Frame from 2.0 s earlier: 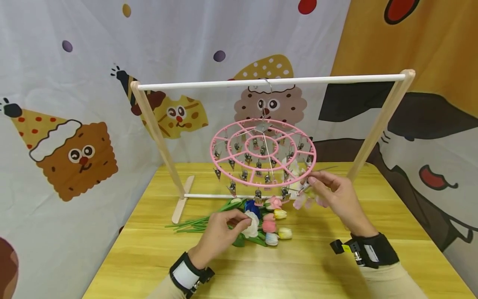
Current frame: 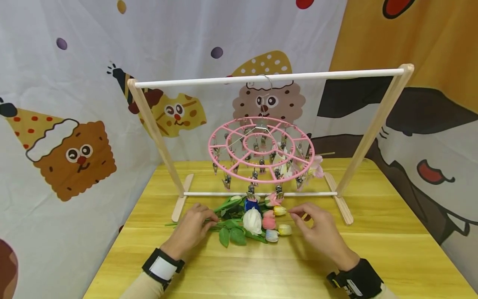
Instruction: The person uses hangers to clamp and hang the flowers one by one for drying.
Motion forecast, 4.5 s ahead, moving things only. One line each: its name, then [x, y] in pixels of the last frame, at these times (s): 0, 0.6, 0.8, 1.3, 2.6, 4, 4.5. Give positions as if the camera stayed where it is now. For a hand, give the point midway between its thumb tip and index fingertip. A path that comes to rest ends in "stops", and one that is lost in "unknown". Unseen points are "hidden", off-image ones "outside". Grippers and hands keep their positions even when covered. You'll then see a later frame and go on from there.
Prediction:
white rose with leaves: [247, 223] [260, 227] [262, 226] [259, 224] [260, 219] [277, 222] [277, 220]
left hand: [218, 225] [226, 223] [228, 223] [237, 222] [245, 213] [246, 208] [247, 207]
right hand: [295, 216] [277, 221] [274, 221] [265, 224] [266, 225] [285, 198] [284, 195]

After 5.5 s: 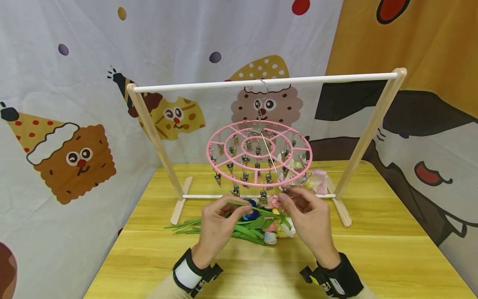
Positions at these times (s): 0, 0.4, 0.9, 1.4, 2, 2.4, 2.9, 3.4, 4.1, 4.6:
white rose with leaves: [279, 219] [281, 218] [282, 217] [282, 217] [283, 219] [282, 219] [286, 217] [290, 216] [295, 211] [299, 205]
left hand: [252, 207] [257, 206] [259, 205] [264, 205] [266, 206] [266, 208] [263, 211] [259, 215] [250, 223] [238, 224]
right hand: [284, 195] [284, 197] [284, 198] [283, 199] [283, 198] [285, 195] [290, 192] [294, 190] [299, 187] [304, 182]

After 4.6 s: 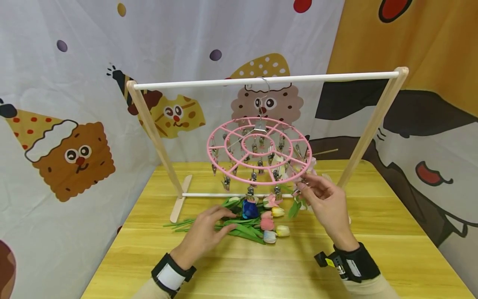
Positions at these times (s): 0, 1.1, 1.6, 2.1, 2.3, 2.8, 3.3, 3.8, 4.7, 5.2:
white rose with leaves: [300, 204] [304, 189] stops
pink tulip: [267, 224] [267, 224] [267, 224] [268, 225] [270, 224] [276, 225] [265, 217] [273, 219] [261, 216] [264, 215]
left hand: [238, 223] [216, 226] [215, 230] [215, 228] [216, 226] [221, 221] [233, 218] [246, 219] [243, 215] [248, 214]
right hand: [304, 181] [311, 171] [313, 171] [314, 187] [310, 197] [288, 220] [258, 218] [257, 221] [258, 219] [261, 218]

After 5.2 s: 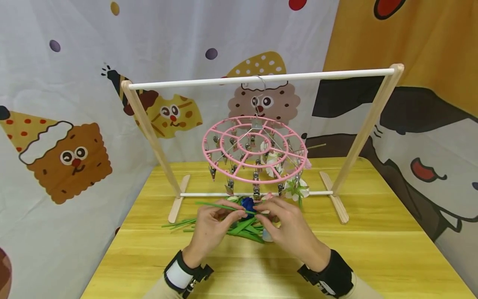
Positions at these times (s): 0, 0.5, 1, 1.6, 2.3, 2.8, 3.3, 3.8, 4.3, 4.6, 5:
pink tulip: [261, 213] [272, 216] [275, 214] [279, 214] [280, 211] [279, 210] [278, 209] [279, 209] [280, 207] stops
left hand: [246, 213] [247, 210] [253, 209] [258, 209] [259, 207] [261, 206] [263, 205] [264, 203] [264, 204] [260, 207] [257, 212]
right hand: [259, 217] [293, 197] [285, 189] [280, 191] [280, 192] [279, 193] [277, 195] [275, 193] [277, 191] [278, 191] [283, 190]

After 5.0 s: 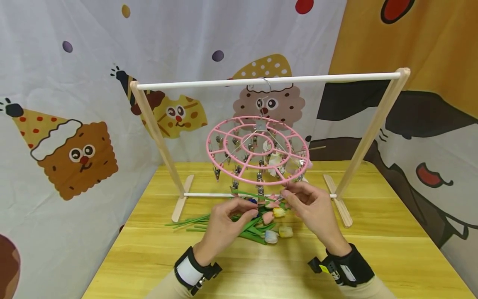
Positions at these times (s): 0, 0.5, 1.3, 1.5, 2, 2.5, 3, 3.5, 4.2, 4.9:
pink tulip: [285, 206] [296, 203] [302, 197] [303, 196] [305, 192] [297, 186] [301, 192] stops
white tulip: hidden [228, 204] [228, 204] [228, 204] [228, 204] [228, 204] [228, 204] [226, 205] [227, 207] [242, 212]
left hand: [260, 212] [253, 218] [234, 220] [230, 220] [220, 221] [207, 220] [202, 221] [204, 218] [209, 211] [232, 219]
right hand: [287, 192] [293, 189] [303, 182] [307, 179] [311, 173] [312, 171] [310, 192] [297, 214] [273, 221] [251, 224]

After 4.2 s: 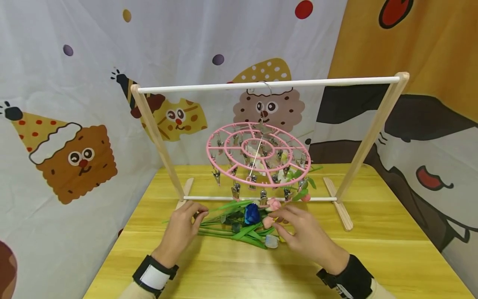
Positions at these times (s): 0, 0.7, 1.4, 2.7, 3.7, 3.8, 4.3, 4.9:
white tulip: [228, 210] [243, 215] [253, 219] [256, 216] [264, 215] [264, 215] [267, 214] [271, 214]
left hand: [209, 215] [233, 222] [247, 223] [245, 215] [251, 213] [252, 213] [258, 214] [261, 213]
right hand: [274, 224] [252, 228] [259, 224] [260, 220] [297, 194] [296, 193] [293, 195] [289, 194]

